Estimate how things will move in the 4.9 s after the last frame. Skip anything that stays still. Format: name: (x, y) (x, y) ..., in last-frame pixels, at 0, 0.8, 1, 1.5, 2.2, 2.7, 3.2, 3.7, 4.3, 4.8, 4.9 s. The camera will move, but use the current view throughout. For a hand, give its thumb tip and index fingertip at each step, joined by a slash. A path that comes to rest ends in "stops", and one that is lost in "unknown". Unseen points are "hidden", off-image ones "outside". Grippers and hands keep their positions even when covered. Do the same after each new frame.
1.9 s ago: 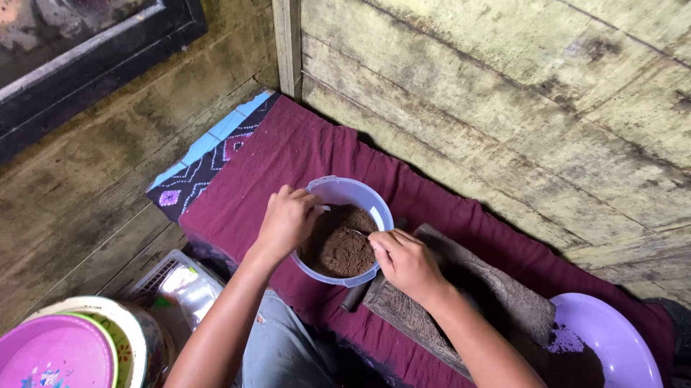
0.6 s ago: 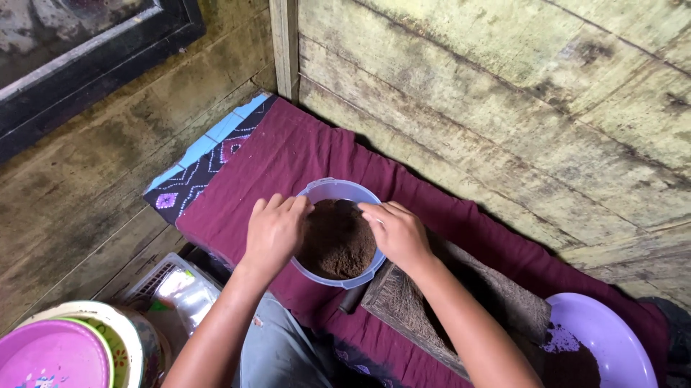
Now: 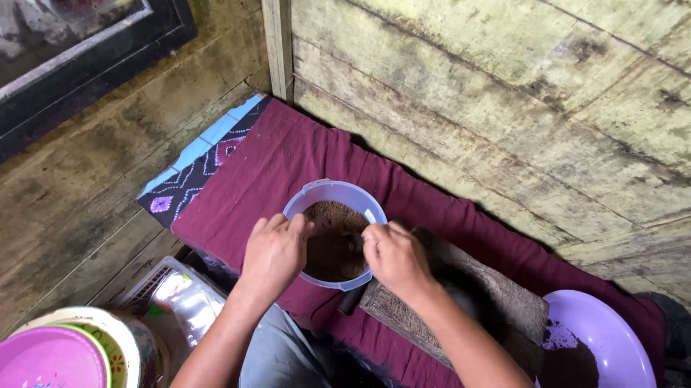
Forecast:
small white plastic spoon: hidden (300, 224) (300, 227) (302, 235) (302, 232) (303, 237) (305, 243) (306, 248) hidden hidden hidden
metal spoon: (358, 240) (363, 215) (354, 230) (354, 217) (358, 229) (340, 221) (323, 213) (342, 216) (363, 219) (363, 231) (364, 233)
left hand: (312, 228)/(302, 234) (296, 209)/(288, 217) (319, 222)/(311, 229) (302, 231)/(296, 233) (302, 212)/(294, 218) (302, 229)/(295, 230) (300, 218)/(292, 223) (309, 226)/(302, 234) (292, 213)/(286, 216) (316, 220)/(311, 224) (311, 224)/(306, 226)
right hand: (370, 236)/(368, 240) (379, 209)/(376, 212) (361, 227)/(357, 228) (376, 228)/(367, 222) (372, 214)/(367, 222) (374, 234)/(374, 235) (338, 219)/(329, 215) (364, 229)/(366, 246) (372, 216)/(375, 220) (354, 221)/(347, 223) (358, 227)/(351, 227)

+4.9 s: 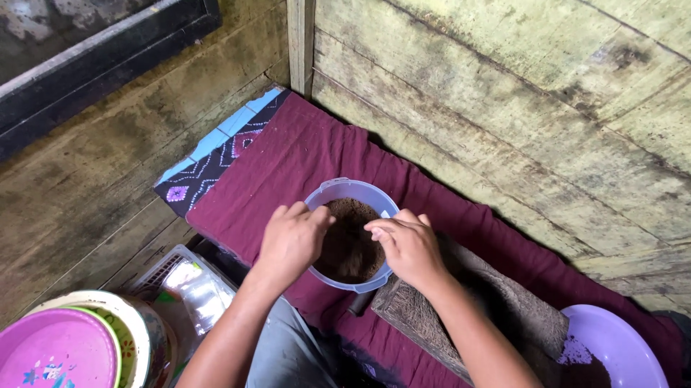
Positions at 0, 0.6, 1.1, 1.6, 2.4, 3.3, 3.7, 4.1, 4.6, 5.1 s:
metal spoon: (382, 236) (381, 250) hidden hidden (372, 248) (368, 215) (366, 201) (382, 247) (366, 268) (365, 241)
left hand: (329, 223)/(324, 225) (318, 214)/(310, 223) (332, 218)/(327, 222) (325, 220)/(323, 224) (330, 220)/(321, 225) (315, 219)/(311, 221) (324, 205)/(319, 207) (317, 233)/(308, 241) (335, 227)/(325, 230) (327, 203)/(317, 211)
right hand: (377, 230)/(369, 229) (391, 226)/(395, 236) (369, 222)/(361, 223) (350, 233)/(344, 230) (384, 221)/(384, 240) (384, 227)/(380, 224) (377, 213)/(373, 205) (391, 240)/(392, 244) (366, 234)/(372, 250) (380, 209)/(376, 224)

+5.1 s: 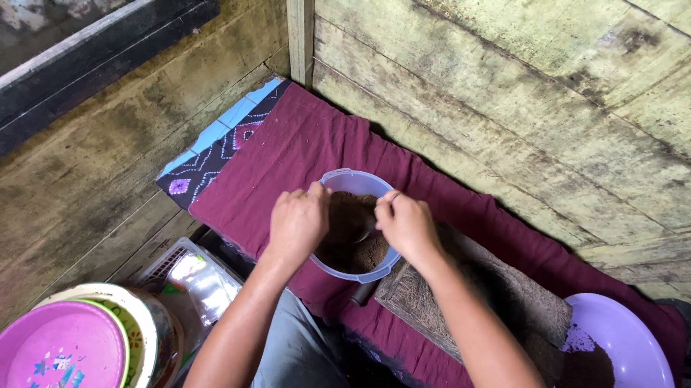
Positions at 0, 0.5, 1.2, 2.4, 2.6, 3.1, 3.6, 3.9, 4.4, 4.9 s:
small white plastic spoon: hidden (326, 205) (318, 233) hidden hidden hidden hidden hidden hidden hidden
metal spoon: (367, 232) (372, 233) (379, 234) hidden hidden (368, 213) (360, 197) (367, 228) stops
left hand: (329, 193)/(318, 201) (330, 192)/(321, 194) (319, 213)/(310, 216) (330, 199)/(326, 203) (328, 221)/(323, 224) (318, 214)/(312, 217) (324, 213)/(318, 218) (328, 228)/(323, 231) (326, 227)/(320, 231) (332, 225)/(324, 228)
right hand: (382, 199)/(379, 214) (386, 195)/(381, 194) (393, 211)/(397, 226) (376, 214)/(376, 215) (384, 232)/(374, 236) (375, 220)/(363, 214) (372, 200)/(366, 197) (385, 232)/(377, 233) (390, 234)/(391, 240) (382, 226)/(373, 223)

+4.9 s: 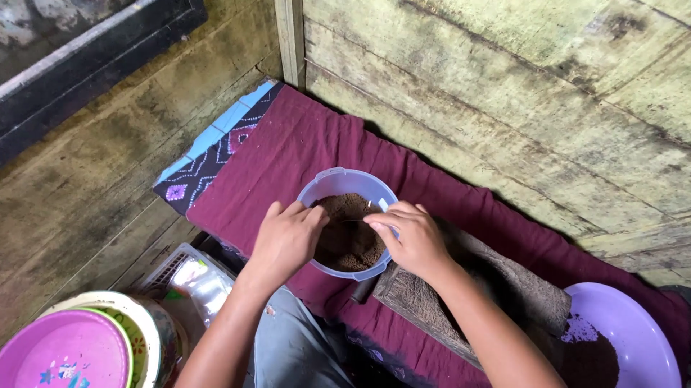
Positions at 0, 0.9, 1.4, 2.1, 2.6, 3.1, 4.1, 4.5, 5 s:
metal spoon: (357, 221) (374, 229) (367, 233) (379, 205) (395, 218) (500, 261) (509, 309) (519, 304) (516, 307)
left hand: (325, 222)/(317, 225) (309, 184)/(306, 184) (294, 219)/(299, 208) (297, 209)/(309, 183) (322, 211)/(359, 195) (408, 227)/(452, 222) (475, 272)/(488, 269) stops
right hand: (374, 221)/(366, 219) (381, 220)/(374, 223) (376, 223)/(368, 227) (404, 193)/(391, 195) (421, 202)/(406, 206) (539, 253)/(522, 251) (518, 329)/(510, 319) (535, 333)/(520, 318) (544, 329)/(535, 315)

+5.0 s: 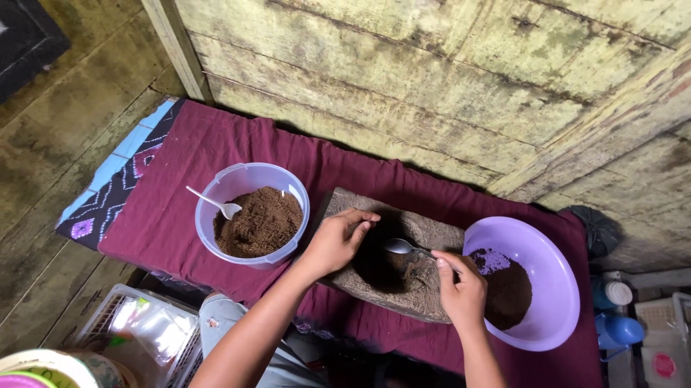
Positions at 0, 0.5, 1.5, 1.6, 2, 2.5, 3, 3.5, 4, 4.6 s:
metal spoon: (418, 250) (363, 215) (269, 210) (268, 205) (262, 178) (269, 191) (380, 205) (409, 245) (417, 241) (417, 246)
left hand: (367, 224)/(378, 220) (263, 221)/(280, 215) (194, 217)/(205, 200) (190, 213)/(200, 194) (194, 203)/(218, 183) (216, 204)/(254, 185) (288, 192)/(330, 182) (372, 209)/(377, 209) (338, 211)/(352, 196) (368, 259)/(351, 228)
right hand: (442, 261)/(434, 253) (398, 211)/(386, 206) (275, 200)/(271, 200) (277, 193)/(273, 194) (281, 154)/(273, 156) (288, 170)/(280, 173) (405, 187)/(397, 186) (420, 256)/(415, 252) (430, 255)/(420, 250) (431, 257)/(423, 252)

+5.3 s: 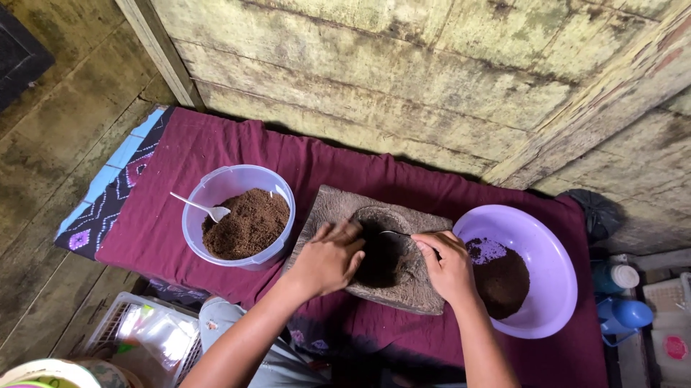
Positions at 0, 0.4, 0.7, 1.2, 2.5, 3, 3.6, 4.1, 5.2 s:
metal spoon: (405, 235) (408, 231) (407, 231) (407, 209) (267, 224) (257, 189) (253, 186) (356, 193) (381, 241)
left hand: (362, 257)/(365, 243) (354, 235)/(358, 213) (351, 232)/(361, 220) (245, 194)/(256, 176) (196, 198)/(206, 184) (182, 194)/(200, 174) (202, 201)/(237, 178) (273, 188)/(313, 174) (339, 210)/(353, 202)
right hand: (420, 243)/(411, 238) (425, 240)/(415, 234) (424, 244)/(415, 237) (438, 204)/(431, 199) (275, 215)/(270, 215) (271, 173)/(262, 175) (267, 163)/(260, 168) (381, 171)/(371, 169) (397, 244)/(387, 238)

